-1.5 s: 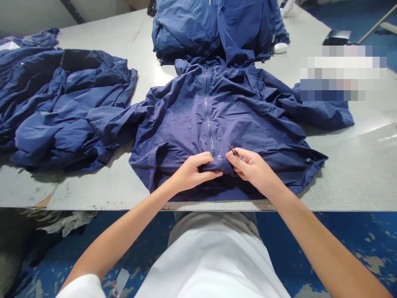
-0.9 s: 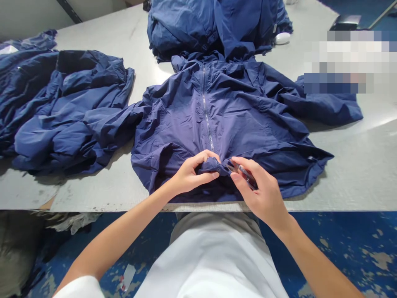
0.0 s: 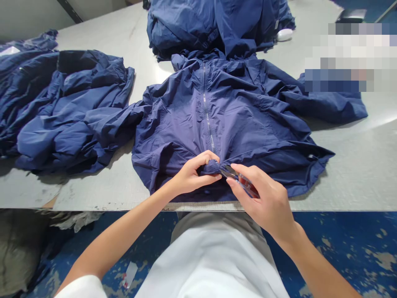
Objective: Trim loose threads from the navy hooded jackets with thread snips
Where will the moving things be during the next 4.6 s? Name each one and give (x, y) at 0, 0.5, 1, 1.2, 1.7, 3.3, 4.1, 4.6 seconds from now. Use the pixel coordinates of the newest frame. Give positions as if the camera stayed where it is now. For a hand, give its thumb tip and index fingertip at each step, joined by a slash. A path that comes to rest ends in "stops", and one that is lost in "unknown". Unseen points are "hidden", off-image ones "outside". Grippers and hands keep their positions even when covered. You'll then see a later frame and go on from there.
navy hooded zip jacket: (209, 124) (209, 124) (208, 123) (208, 124) (210, 124) (213, 139) (207, 130) (207, 128)
small metal thread snips: (241, 179) (236, 180) (232, 178) (231, 177) (282, 165) (382, 208) (370, 175) (343, 160)
left hand: (221, 176)/(208, 175) (221, 177)/(209, 176) (221, 177)/(212, 176) (221, 179)/(212, 176) (218, 177)/(213, 174) (136, 189)/(143, 177) (272, 140)/(266, 141) (267, 128)/(266, 131)
right hand: (232, 180)/(230, 167) (233, 185)/(227, 173) (233, 183)/(225, 173) (234, 183)/(225, 174) (264, 161)/(270, 146) (354, 197)/(336, 184) (342, 164)/(330, 177) (325, 155)/(314, 153)

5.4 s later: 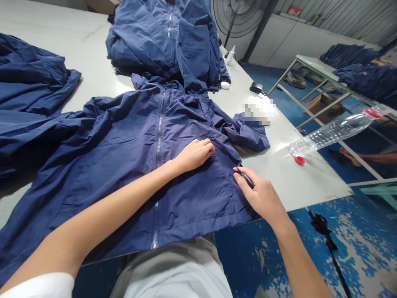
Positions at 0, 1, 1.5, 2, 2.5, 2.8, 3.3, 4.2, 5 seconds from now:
small metal thread snips: (245, 177) (231, 157) (229, 156) (224, 161) (221, 159) (221, 158) (244, 156) (242, 178) (252, 163)
left hand: (213, 152)/(213, 153) (215, 154)/(214, 156) (213, 151)/(213, 154) (213, 150)/(212, 153) (214, 151)/(213, 152) (215, 150)/(214, 151) (218, 148)/(217, 151) (129, 202)/(139, 179) (46, 223)/(57, 194)
right hand: (236, 174)/(233, 170) (220, 157)/(221, 158) (217, 158)/(219, 159) (222, 162)/(222, 154) (216, 158)/(216, 153) (215, 156)/(215, 153) (238, 155)/(238, 151) (239, 180)/(234, 171) (239, 167)/(233, 162)

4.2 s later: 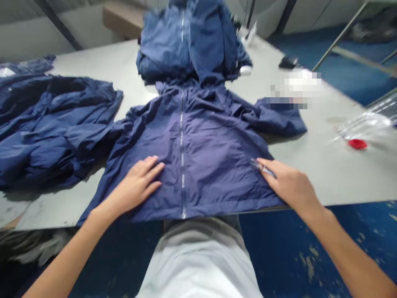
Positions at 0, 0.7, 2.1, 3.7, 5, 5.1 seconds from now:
navy hooded zip jacket: (185, 141) (178, 142) (183, 149) hidden (172, 151) (172, 150)
small metal thread snips: (264, 169) (271, 150) (194, 173) (258, 131) (212, 159) (211, 158)
left hand: (157, 186)/(164, 169) (110, 194)/(114, 176) (19, 131)/(28, 139) unknown
right hand: (261, 171)/(255, 162) (256, 156)/(251, 152) (185, 173)/(184, 182) (247, 121)/(240, 127) (208, 162)/(201, 155) (208, 160)/(202, 155)

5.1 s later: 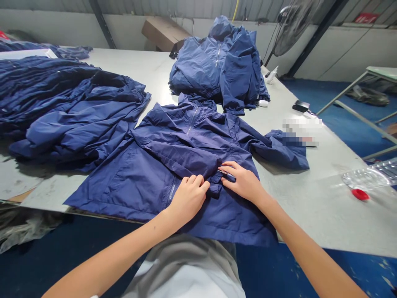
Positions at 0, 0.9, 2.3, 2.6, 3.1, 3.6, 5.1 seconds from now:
navy hooded zip jacket: (192, 160) (187, 159) (184, 160) (184, 159) (184, 158) (184, 161) (185, 157)
small metal thread snips: (227, 175) (225, 198) (235, 215) (220, 223) (235, 208) (226, 168) (248, 172)
left hand: (202, 190)/(205, 189) (179, 196)/(185, 190) (163, 208)/(155, 224) (188, 208)/(184, 212) (174, 210)/(162, 230) (205, 217)/(208, 186) (180, 155)/(191, 159)
right hand: (224, 176)/(219, 170) (221, 189)/(224, 192) (226, 204)/(228, 202) (216, 206)/(214, 210) (227, 201)/(229, 200) (215, 181)/(222, 175) (232, 167)/(241, 183)

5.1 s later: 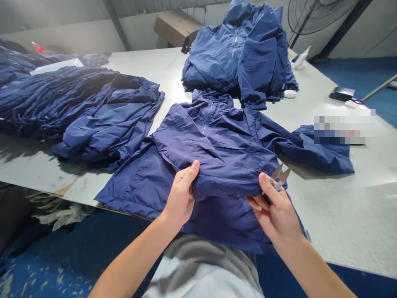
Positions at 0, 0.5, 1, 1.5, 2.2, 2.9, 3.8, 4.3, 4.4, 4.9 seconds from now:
small metal thread snips: (278, 180) (257, 185) (237, 195) (233, 198) (242, 199) (265, 181) (265, 180) (253, 184) (248, 183) (239, 194)
left hand: (199, 160)/(209, 164) (209, 162)/(222, 184) (206, 169)/(214, 191) (210, 176)/(215, 199) (209, 177)/(216, 197) (204, 177)/(214, 182) (233, 212)/(213, 213) (237, 207)/(226, 214) (233, 201)/(231, 208) (226, 209)/(220, 206)
right hand: (258, 174)/(267, 191) (239, 181)/(246, 191) (233, 200)/(231, 191) (230, 201)/(226, 196) (236, 200)/(234, 196) (240, 182)/(253, 193) (246, 177)/(256, 192) (235, 181)/(240, 195) (231, 182)/(235, 193) (236, 198)/(228, 184)

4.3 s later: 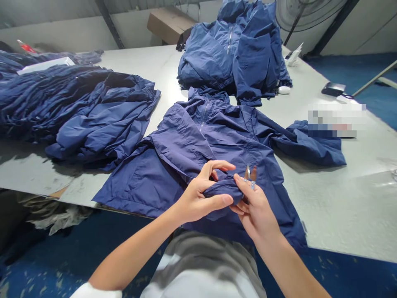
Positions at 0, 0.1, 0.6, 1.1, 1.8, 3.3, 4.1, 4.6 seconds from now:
small metal thread snips: (250, 177) (245, 177) (237, 187) (234, 190) (231, 197) (234, 196) (235, 201) (228, 202)
left hand: (235, 200)/(225, 207) (231, 194)/(229, 202) (224, 202)/(219, 200) (221, 210)/(219, 211) (220, 212)/(221, 212) (221, 217)/(217, 216) (220, 219)/(218, 218) (219, 217)/(216, 214)
right hand: (233, 176)/(238, 189) (229, 176)/(233, 188) (234, 191)/(227, 178) (230, 194)/(224, 182) (232, 201)/(226, 191) (234, 201)/(231, 195) (233, 203)/(228, 197) (229, 206)/(223, 200)

